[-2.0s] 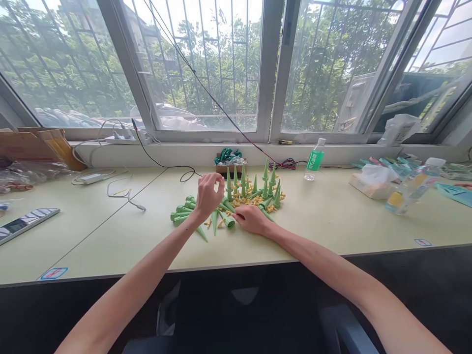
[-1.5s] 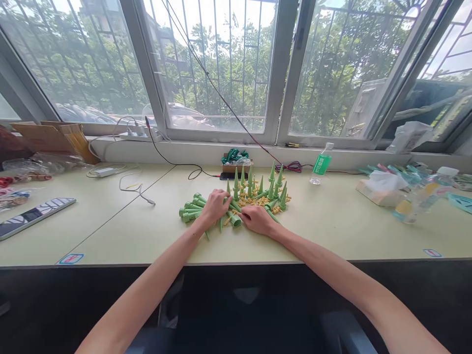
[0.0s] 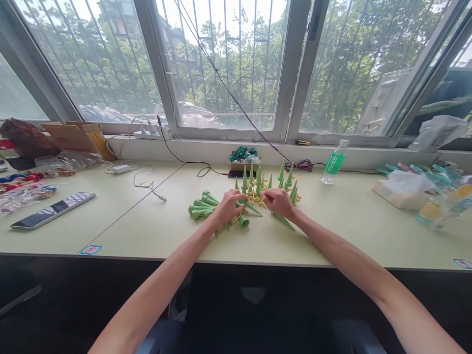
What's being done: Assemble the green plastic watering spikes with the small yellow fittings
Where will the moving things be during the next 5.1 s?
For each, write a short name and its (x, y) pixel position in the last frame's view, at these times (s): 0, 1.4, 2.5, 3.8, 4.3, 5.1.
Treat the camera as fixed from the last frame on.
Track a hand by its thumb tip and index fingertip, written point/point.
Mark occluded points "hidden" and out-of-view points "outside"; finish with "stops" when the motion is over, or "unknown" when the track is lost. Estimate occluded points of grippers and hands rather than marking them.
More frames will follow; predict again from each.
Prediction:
green plastic watering spike: (249, 206) (241, 183) (242, 185) (240, 187) (243, 188) (244, 188)
left hand: (244, 205)/(250, 201) (246, 192)/(243, 192) (247, 194)/(244, 193) (248, 194)/(243, 196) (249, 196)/(244, 198) (247, 197)/(245, 199)
right hand: (263, 194)/(270, 203) (249, 210)/(244, 206) (248, 210)/(250, 210) (253, 199)/(249, 194) stops

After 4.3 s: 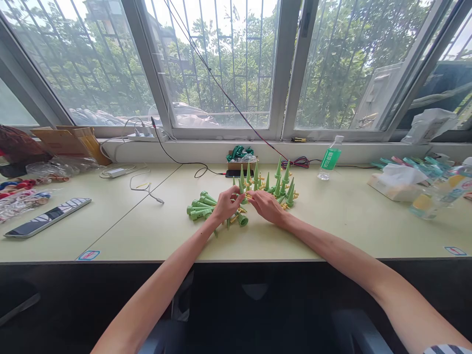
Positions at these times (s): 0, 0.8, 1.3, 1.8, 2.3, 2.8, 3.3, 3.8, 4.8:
left hand: (247, 196)/(242, 198) (245, 196)/(243, 199) (248, 197)/(243, 200) (251, 204)/(245, 199) (251, 202)/(244, 199) (250, 198)/(244, 198) (249, 199)/(243, 201) (248, 197)/(244, 198) (246, 191)/(246, 191)

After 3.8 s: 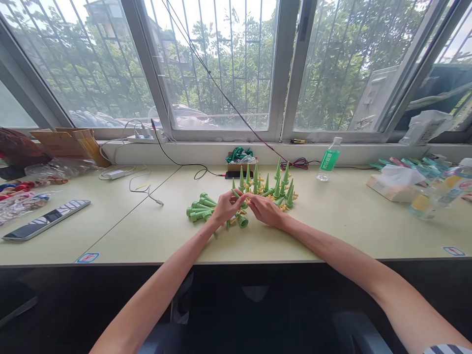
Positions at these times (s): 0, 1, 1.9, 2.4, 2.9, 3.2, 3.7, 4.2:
green plastic watering spike: (237, 195) (243, 198) (248, 208) (248, 208) (248, 208) (250, 207) (246, 197) (249, 201)

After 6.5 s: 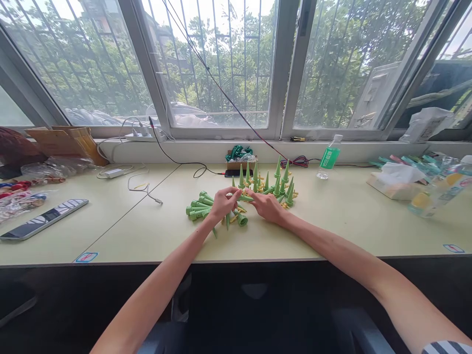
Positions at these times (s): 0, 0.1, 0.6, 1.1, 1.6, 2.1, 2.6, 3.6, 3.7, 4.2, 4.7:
green plastic watering spike: (246, 199) (246, 199) (244, 200) (244, 198) (245, 193) (249, 190) (247, 188) (250, 199) stops
left hand: (243, 191)/(242, 196) (243, 192)/(242, 196) (243, 191)/(241, 197) (243, 189)/(243, 195) (240, 186)/(240, 193) (243, 189)/(242, 192) (251, 201)/(247, 201) (249, 205)/(249, 190) stops

